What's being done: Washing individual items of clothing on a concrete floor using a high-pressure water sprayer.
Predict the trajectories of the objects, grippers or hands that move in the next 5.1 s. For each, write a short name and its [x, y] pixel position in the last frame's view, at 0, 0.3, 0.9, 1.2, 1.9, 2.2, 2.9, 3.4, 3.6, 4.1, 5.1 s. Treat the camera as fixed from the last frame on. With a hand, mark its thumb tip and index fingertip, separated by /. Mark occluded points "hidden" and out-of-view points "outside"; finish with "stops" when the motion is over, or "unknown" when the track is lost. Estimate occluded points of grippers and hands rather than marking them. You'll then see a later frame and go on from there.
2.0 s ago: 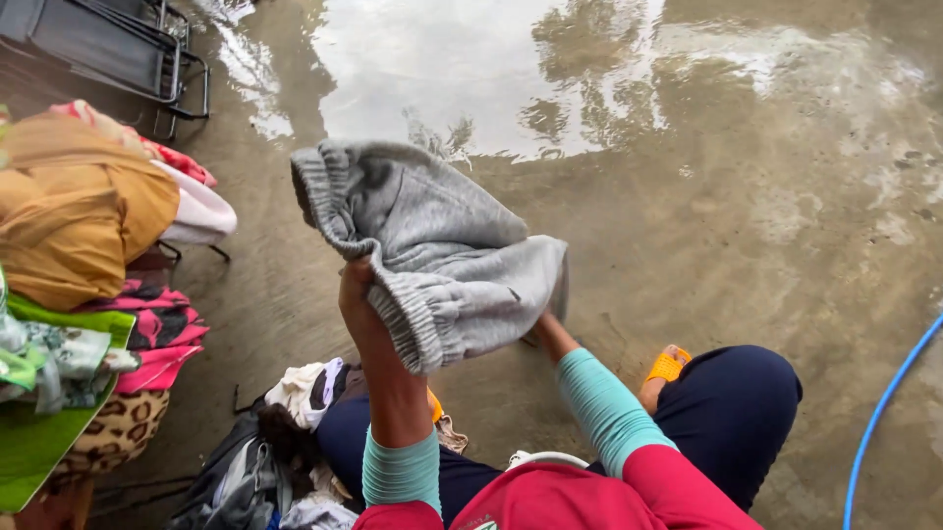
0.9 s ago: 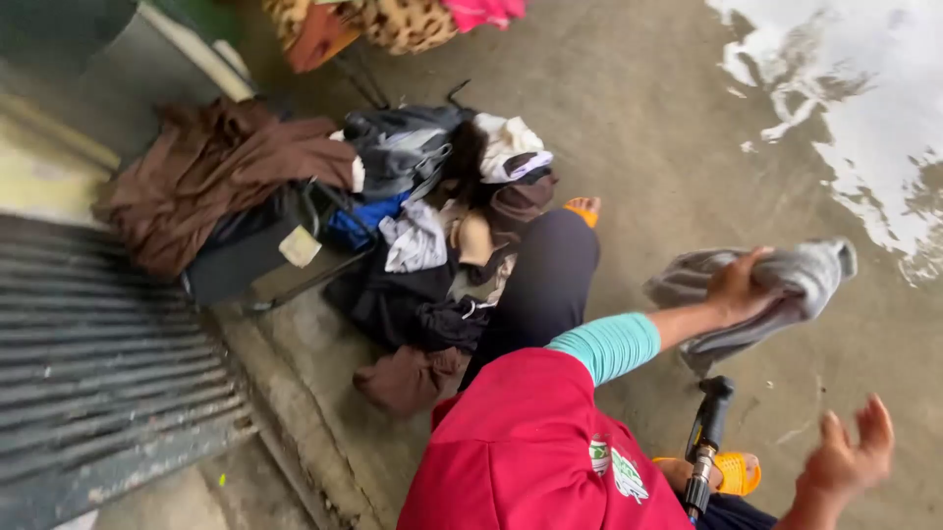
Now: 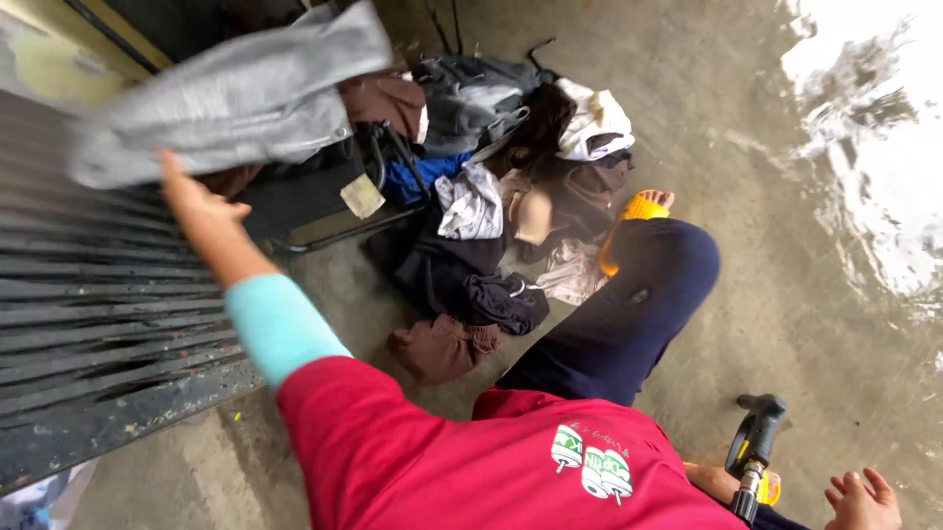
gray sweatpants: [236, 103] [304, 103] [304, 103] [304, 103] [304, 103] [304, 103] [304, 103] hidden hidden hidden hidden
lavender butterfly-print shorts: [470, 202] [470, 202] [540, 127] [789, 33] outside outside outside outside outside [852, 315] [753, 305]
black pressure washer spray gun: [756, 437] [756, 437] [756, 437] [756, 437] [756, 437] [756, 437] [756, 437] [756, 437] [756, 437] [756, 437] [942, 505]
left hand: [161, 152]/[186, 158] [455, 205]/[454, 201] [490, 101]/[525, 92] outside outside outside outside outside outside [727, 283]/[738, 283] [727, 403]/[743, 396]
right hand: [856, 473]/[873, 468] [836, 455]/[849, 446] [872, 409]/[893, 390] [826, 290]/[848, 259] outside outside [918, 342]/[930, 330] outside outside [785, 417]/[818, 420] outside

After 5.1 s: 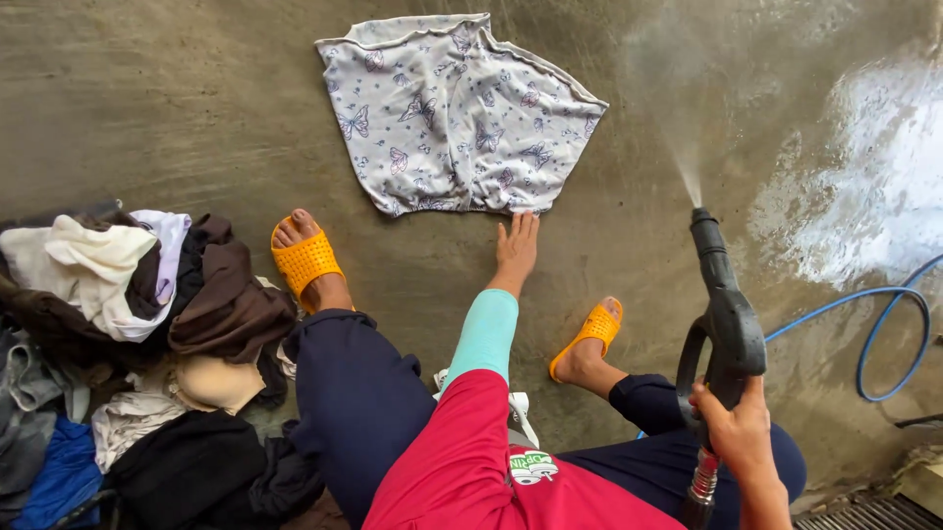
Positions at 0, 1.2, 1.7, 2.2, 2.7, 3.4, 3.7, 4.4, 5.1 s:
lavender butterfly-print shorts: [460, 121] [470, 112] [471, 111] [472, 114] [471, 116] [467, 107] [464, 108] [464, 101] [482, 100]
black pressure washer spray gun: [728, 327] [612, 294] [619, 294] [703, 272] [673, 266] [651, 232] [595, 220] [562, 238] [515, 251]
left hand: [530, 238]/[534, 213] [530, 246]/[536, 231] [532, 246]/[539, 236] [533, 249]/[537, 231] [534, 249]/[534, 240] [530, 246]/[535, 232] [525, 238]/[527, 230] [528, 243]/[530, 243] [532, 244]/[531, 235]
right hand: [701, 392]/[724, 365] [653, 345]/[638, 289] [642, 358]/[647, 303] [702, 322]/[709, 307] [686, 307]/[694, 294] [655, 280]/[669, 249] [599, 269]/[622, 218] [575, 280]/[588, 231] [537, 305]/[544, 248]

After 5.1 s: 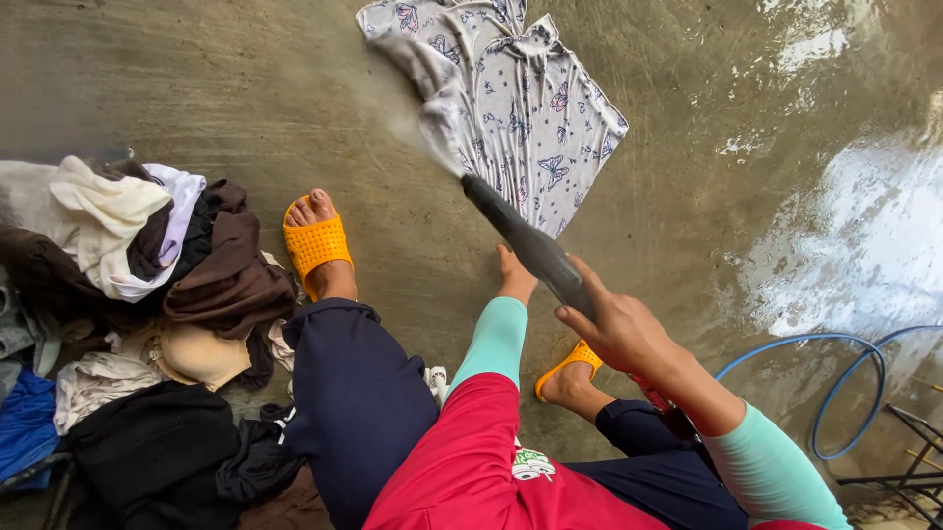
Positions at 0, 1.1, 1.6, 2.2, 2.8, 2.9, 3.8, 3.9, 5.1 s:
lavender butterfly-print shorts: [508, 103] [499, 111] [497, 110] [497, 104] [481, 51] [433, 38] [424, 72] [424, 71] [424, 87]
black pressure washer spray gun: [545, 258] [622, 190] [639, 183] [643, 208] [774, 275] [709, 285] [569, 254] [555, 260] [598, 252]
left hand: [535, 253]/[534, 245] [531, 256]/[532, 260] [518, 258]/[516, 260] [529, 225]/[527, 226] [456, 146]/[447, 125] [446, 183]/[442, 177] [487, 209]/[484, 213] [488, 209]/[485, 213] [484, 219]/[477, 218]
right hand: [563, 314]/[574, 259] [619, 241]/[644, 193] [637, 224]/[646, 201] [644, 248]/[655, 239] [760, 337]/[759, 326] [705, 350]/[714, 327] [572, 314]/[595, 258] [563, 314]/[582, 260] [596, 300]/[609, 277]

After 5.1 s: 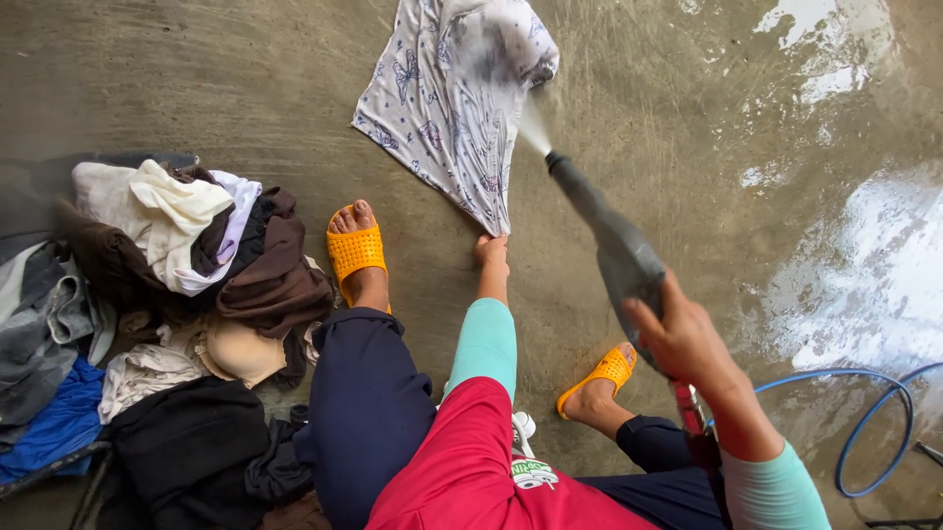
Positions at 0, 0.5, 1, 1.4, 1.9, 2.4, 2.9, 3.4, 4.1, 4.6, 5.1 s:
lavender butterfly-print shorts: [457, 100] [459, 94] [458, 92] [450, 88] [476, 72] [475, 75] [409, 7] [139, 297] outside stops
black pressure washer spray gun: [626, 262] [581, 253] [572, 174] [552, 203] [534, 233] [615, 190] [629, 303] [613, 289] [603, 313] [618, 354] [620, 348]
dark drawstring shorts: [280, 459] [280, 459] [280, 459] [280, 459] [280, 459] [280, 459] [280, 459] [280, 459] [309, 414] [312, 455] [316, 465]
pale pink underwear: hidden hidden hidden hidden hidden hidden [303, 451] [303, 451] [303, 451] [303, 451] [306, 406]
left hand: [505, 230]/[498, 229] [511, 229]/[503, 225] [511, 230]/[504, 226] [508, 224]/[500, 221] [508, 228]/[502, 226] [510, 235]/[508, 234] outside unknown
right hand: [622, 307]/[634, 288] [585, 293]/[603, 253] [569, 222]/[594, 174] [555, 259]/[578, 206] [545, 285]/[560, 234] [613, 233]/[633, 196] [629, 313]/[625, 296] [620, 298]/[613, 293] [596, 311]/[606, 285] [597, 326]/[613, 297] [604, 320]/[612, 300]

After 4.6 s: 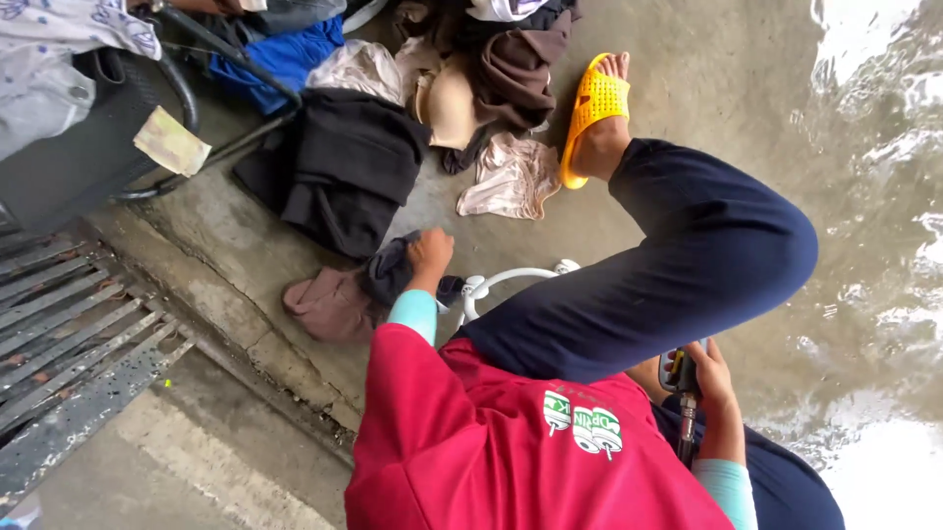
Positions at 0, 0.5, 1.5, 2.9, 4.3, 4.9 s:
black pressure washer spray gun: [679, 371] [680, 371] [830, 437] [756, 292] [754, 272] [766, 271]
pale pink underwear: [511, 177] [525, 162] outside [869, 125] [845, 116] [847, 118]
left hand: [454, 239]/[443, 242] [471, 197]/[472, 203] [882, 148]/[872, 147] [650, 243]/[659, 231] [654, 254]/[661, 245] [656, 254]/[662, 246]
right hand: [683, 331]/[701, 326] [684, 337]/[694, 331] [792, 461]/[812, 448] [752, 320]/[758, 320] [749, 303]/[755, 299] [757, 301]/[763, 298]

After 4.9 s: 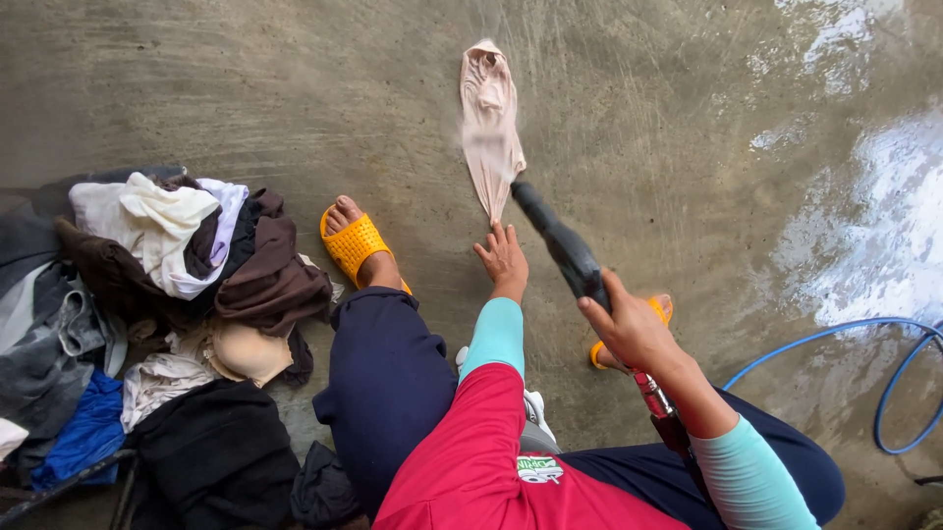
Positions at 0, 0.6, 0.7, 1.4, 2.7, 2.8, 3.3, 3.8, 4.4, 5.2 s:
black pressure washer spray gun: [573, 258] [578, 260] [572, 272] [570, 262] [573, 237] [575, 239] [566, 256] [576, 274] [608, 288] [593, 273]
pale pink underwear: [491, 130] [484, 131] [485, 133] [482, 133] [485, 133] [485, 130] [492, 126] [496, 129] [485, 127] [471, 134]
right hand: [581, 306]/[592, 276] [585, 303]/[597, 275] [580, 309]/[593, 284] [580, 310]/[589, 281] [580, 280]/[592, 252] [581, 281]/[593, 255] [578, 303]/[588, 277] [586, 320]/[595, 292] [615, 323]/[623, 312] [605, 329]/[615, 295]

